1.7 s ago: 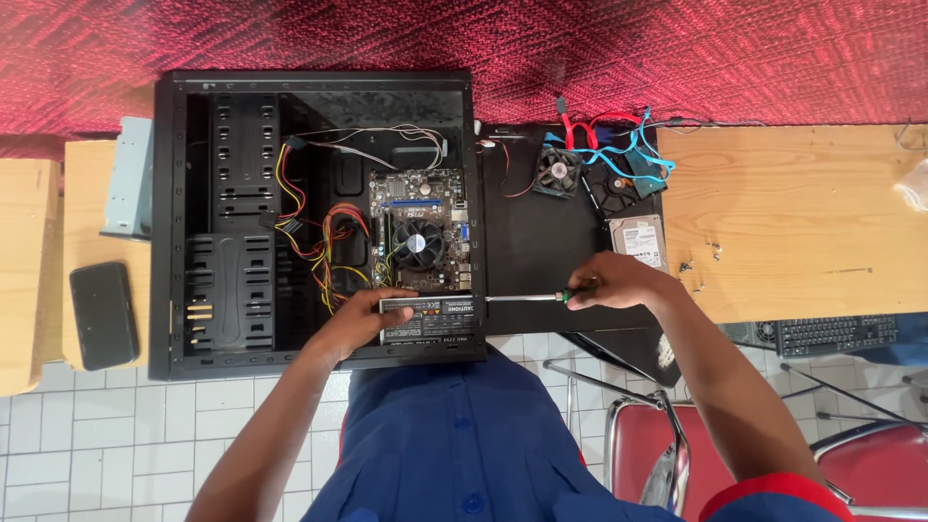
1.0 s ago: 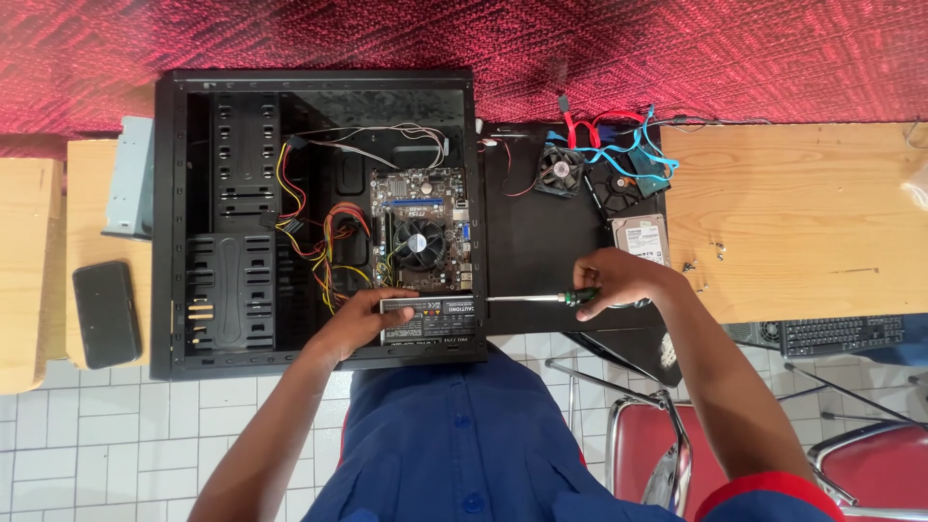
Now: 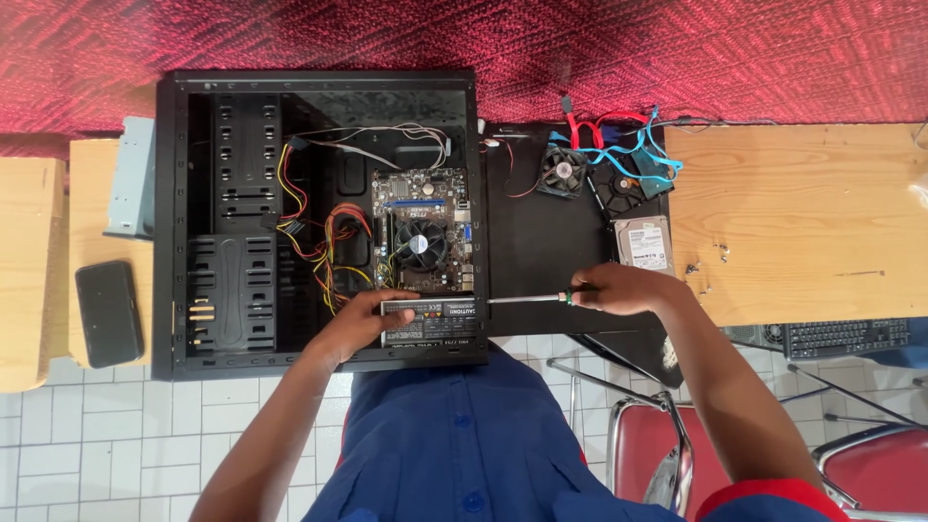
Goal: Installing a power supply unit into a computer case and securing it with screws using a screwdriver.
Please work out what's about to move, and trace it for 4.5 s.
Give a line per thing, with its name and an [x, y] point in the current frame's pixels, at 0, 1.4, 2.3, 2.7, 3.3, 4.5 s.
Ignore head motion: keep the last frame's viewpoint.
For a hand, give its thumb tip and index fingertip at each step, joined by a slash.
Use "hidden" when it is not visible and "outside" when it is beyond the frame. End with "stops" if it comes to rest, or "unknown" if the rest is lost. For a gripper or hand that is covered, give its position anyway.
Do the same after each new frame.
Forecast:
right hand: [580, 302]/[574, 302] [573, 310]/[581, 321] [573, 313]/[578, 298] [574, 284]/[573, 311] [579, 319]/[580, 299] [578, 313]/[577, 310]

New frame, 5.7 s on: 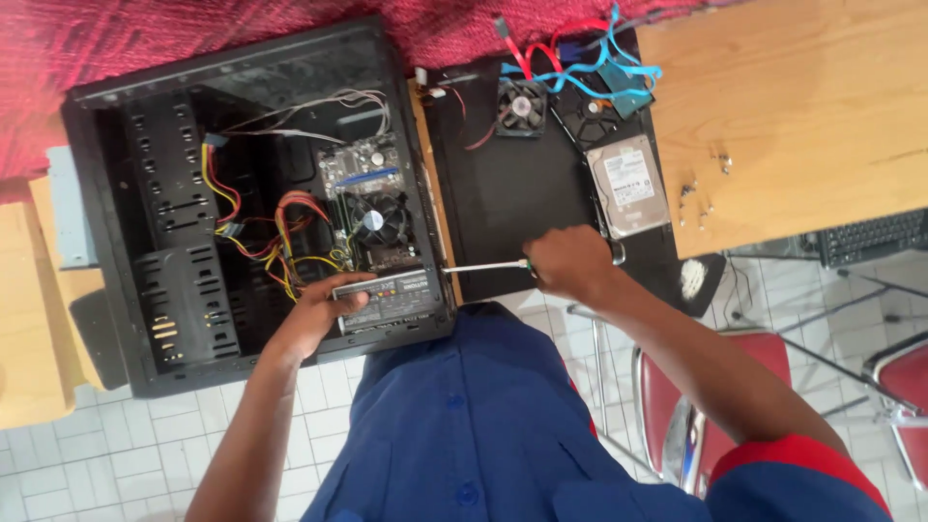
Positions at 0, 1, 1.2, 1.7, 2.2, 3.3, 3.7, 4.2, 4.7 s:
right hand: [541, 275]/[545, 265] [529, 272]/[538, 263] [540, 273]/[538, 257] [547, 286]/[539, 275] [542, 265]/[533, 253] [513, 264]/[530, 246] [533, 267]/[543, 265] [542, 287]/[540, 269] [527, 276]/[523, 261]

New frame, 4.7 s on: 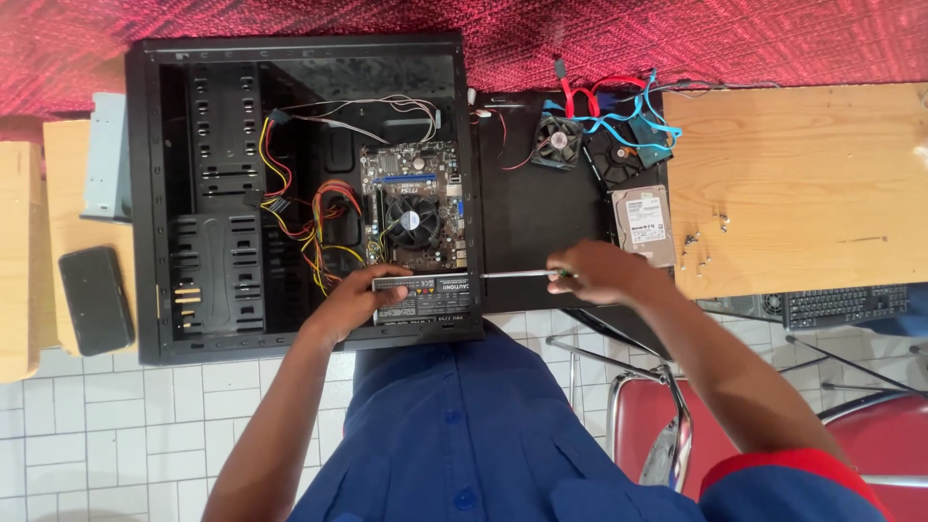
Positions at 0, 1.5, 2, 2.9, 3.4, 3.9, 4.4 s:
right hand: [559, 292]/[553, 278] [555, 283]/[561, 272] [555, 289]/[563, 284] [559, 288]/[563, 284] [557, 301]/[547, 287] [539, 294]/[549, 282] [543, 306]/[552, 295]

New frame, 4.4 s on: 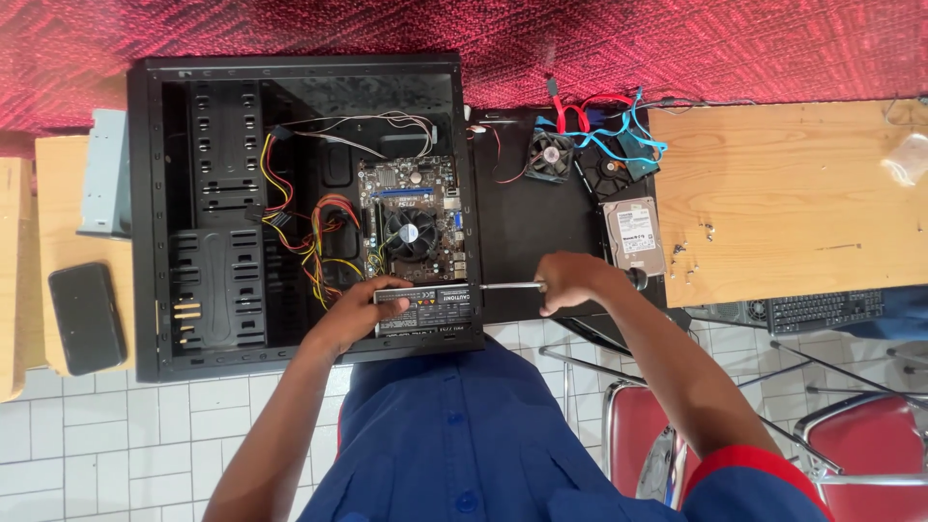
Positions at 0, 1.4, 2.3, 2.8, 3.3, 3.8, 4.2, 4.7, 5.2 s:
screwdriver with green and black handle: [554, 284] [554, 285] [710, 272] [711, 279] [692, 262] [695, 262] [713, 255] [588, 285] [533, 301]
left hand: [405, 306]/[409, 286] [408, 303]/[410, 285] [410, 306]/[413, 285] [412, 307]/[405, 281] [415, 308]/[399, 272] [412, 309]/[401, 273] [412, 308]/[400, 273] [521, 305]/[526, 276] [460, 318]/[449, 306]
right hand: [542, 313]/[550, 302] [553, 303]/[559, 298] [691, 285]/[688, 286] [691, 284]/[695, 277] [671, 266]/[674, 261] [670, 263]/[679, 261] [693, 241]/[693, 240] [568, 283]/[555, 290] [530, 329]/[523, 299]

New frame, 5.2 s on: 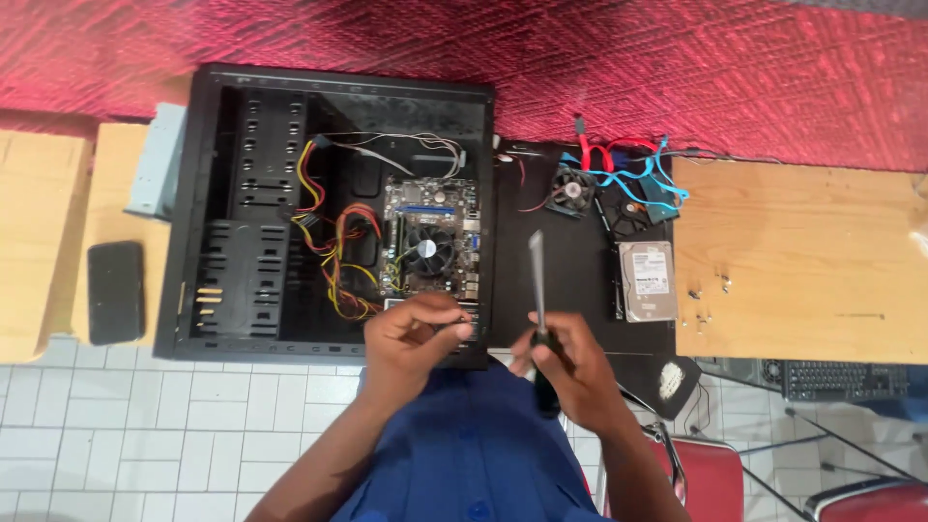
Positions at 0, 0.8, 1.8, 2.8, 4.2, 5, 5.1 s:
screwdriver with green and black handle: [541, 325] [523, 358] [540, 376] [562, 377] [566, 365] stops
small silver screw: [465, 319] [435, 335] [458, 363] [496, 350] hidden hidden hidden
left hand: [468, 331]/[459, 317] [435, 349]/[429, 329] [465, 371]/[468, 355] [441, 366]/[387, 291] stops
right hand: [535, 352]/[531, 323] [533, 379]/[522, 349] [563, 388]/[541, 359] [575, 383]/[559, 368] [572, 381]/[571, 355] [577, 364]/[568, 367] [579, 385]/[565, 356]

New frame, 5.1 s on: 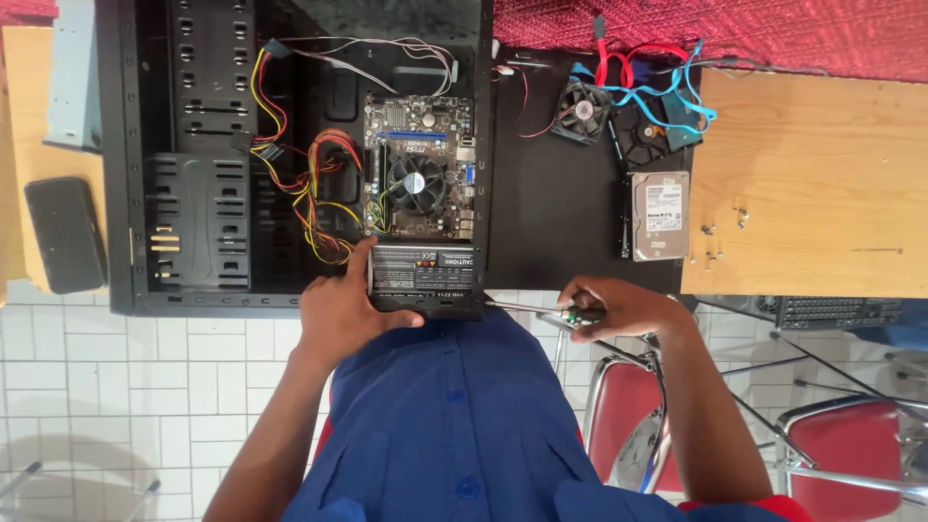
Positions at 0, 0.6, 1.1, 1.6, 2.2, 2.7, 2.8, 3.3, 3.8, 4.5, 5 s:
right hand: [578, 337]/[564, 304] [579, 311]/[576, 297] [584, 326]/[577, 293] [585, 300]/[579, 297] [584, 300]/[576, 296] [583, 326]/[574, 287] [583, 323]/[574, 286] [581, 308]/[576, 300] [587, 316]/[571, 289] [581, 332]/[566, 291] [583, 307]/[570, 296]

